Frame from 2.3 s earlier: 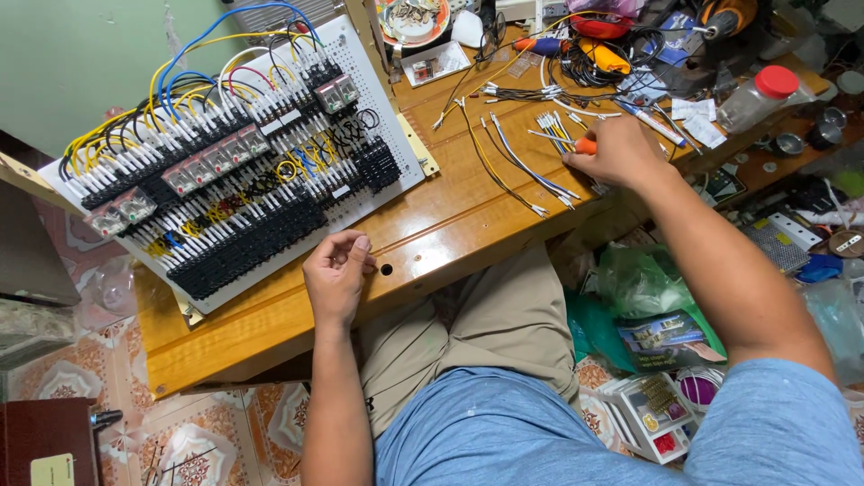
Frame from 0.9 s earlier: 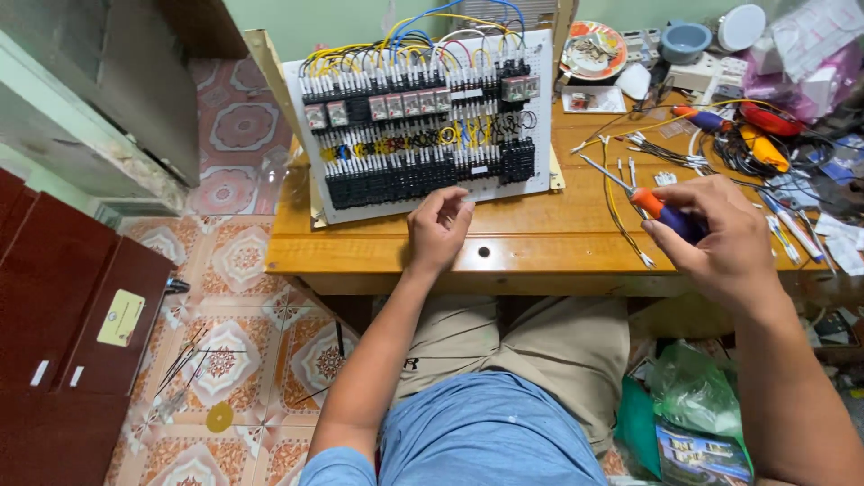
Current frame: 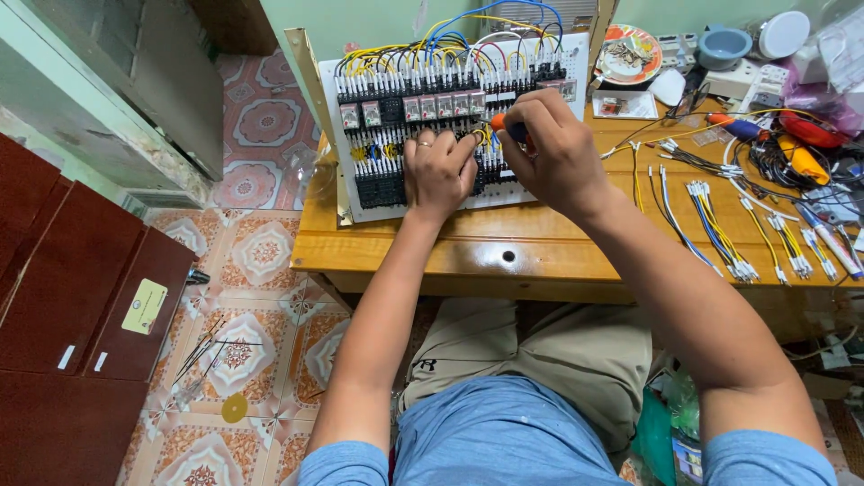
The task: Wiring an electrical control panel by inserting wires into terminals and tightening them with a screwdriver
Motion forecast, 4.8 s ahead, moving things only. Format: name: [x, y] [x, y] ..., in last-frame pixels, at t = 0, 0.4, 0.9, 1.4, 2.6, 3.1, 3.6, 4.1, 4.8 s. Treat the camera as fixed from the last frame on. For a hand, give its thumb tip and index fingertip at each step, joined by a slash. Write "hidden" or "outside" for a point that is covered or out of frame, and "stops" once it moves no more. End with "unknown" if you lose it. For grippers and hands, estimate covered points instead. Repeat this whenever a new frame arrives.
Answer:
orange and blue screwdriver: [498, 121] [485, 123] [490, 121] [489, 121] [483, 120] [481, 121] [479, 122] [477, 123] [477, 130]
left hand: [467, 147]/[476, 139] [471, 150]/[475, 143] [469, 153]/[466, 149] [474, 149]/[474, 141] [477, 146]/[458, 153] [475, 160]/[462, 151] [479, 159]/[462, 156] [471, 146]/[464, 141] [471, 146]/[465, 140]
right hand: [504, 126]/[508, 122] [493, 128]/[490, 128] [496, 126]/[504, 123] [496, 126]/[493, 123] [490, 140]/[479, 134] [483, 136]/[479, 118] [483, 135]/[480, 99] [469, 129]/[480, 93] [483, 138]/[472, 92]

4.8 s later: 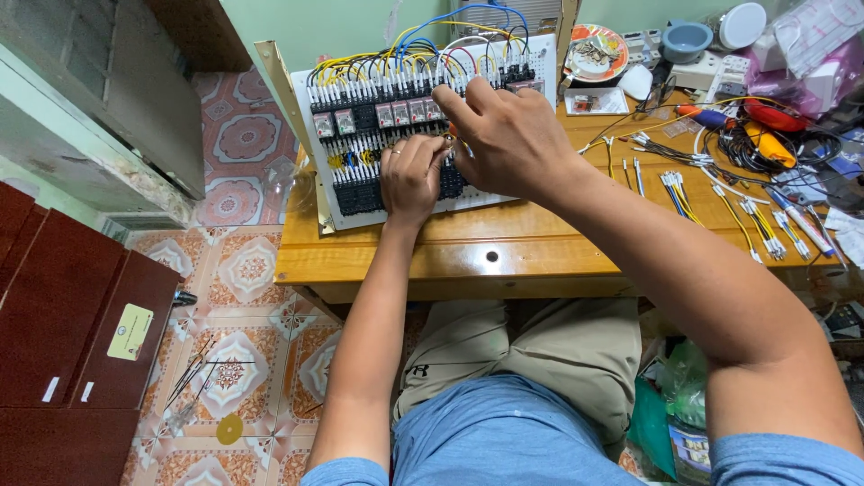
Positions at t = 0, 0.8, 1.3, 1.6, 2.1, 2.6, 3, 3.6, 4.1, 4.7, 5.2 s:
orange and blue screwdriver: [452, 131] [478, 154] [466, 159] [464, 162] [463, 172] [461, 172] [460, 172] [461, 171] [459, 172] [457, 173] [515, 175]
left hand: [450, 147]/[443, 143] [446, 147]/[449, 140] [443, 149]/[461, 143] [441, 149]/[460, 144] [440, 148]/[461, 143] [438, 145]/[452, 134] [437, 143]/[448, 133] [435, 141]/[437, 128] stops
right hand: [460, 139]/[445, 95] [476, 150]/[484, 147] [472, 156]/[481, 155] [467, 163]/[481, 161] [453, 190]/[462, 178] [458, 200]/[454, 192] [454, 192]/[453, 172] [450, 193]/[452, 173] [451, 193]/[445, 166] [444, 189]/[445, 170] [459, 186]/[473, 182]

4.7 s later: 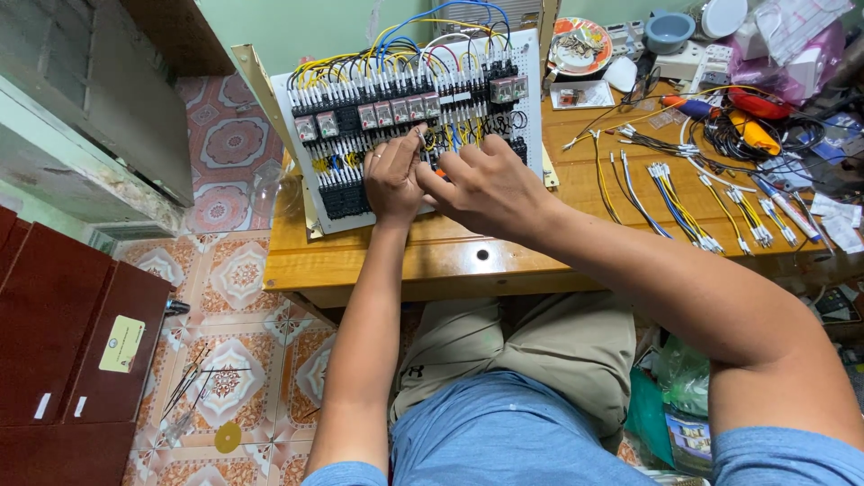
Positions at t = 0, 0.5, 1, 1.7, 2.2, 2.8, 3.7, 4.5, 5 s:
orange and blue screwdriver: [440, 173] [500, 173] [549, 173] [530, 204] [545, 205] [525, 215] [521, 224] [516, 221] [520, 216]
short yellow wire with white ends: [427, 131] [426, 132] [472, 176] [496, 217] [496, 204] [490, 208] [477, 207] stops
left hand: [417, 143]/[427, 126] [417, 142]/[421, 124] [464, 176]/[468, 174] [497, 211]/[499, 213] [476, 204]/[478, 202] [488, 214]/[481, 202] [484, 210]/[470, 190] [484, 211]/[473, 195] [486, 209]/[481, 201]
right hand: [428, 190]/[428, 170] [442, 187]/[457, 182] [521, 187]/[524, 173] [503, 217]/[502, 211] [512, 206]/[511, 209] [498, 224]/[501, 223] [491, 235]/[493, 232] [492, 227]/[494, 228] [495, 217]/[498, 223]

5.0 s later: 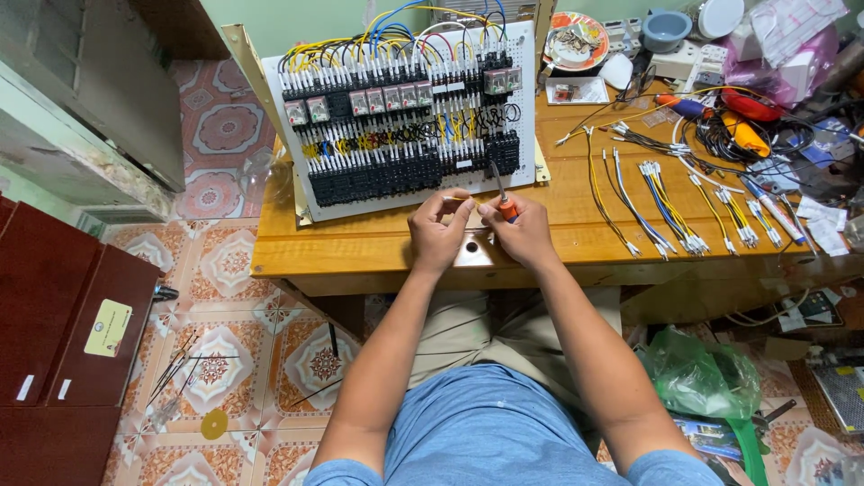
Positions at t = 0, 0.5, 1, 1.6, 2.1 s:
left hand: [473, 200]/[468, 192] [461, 198]/[457, 190] [457, 193]/[458, 195] [452, 190]/[452, 191] [460, 191]/[452, 188]

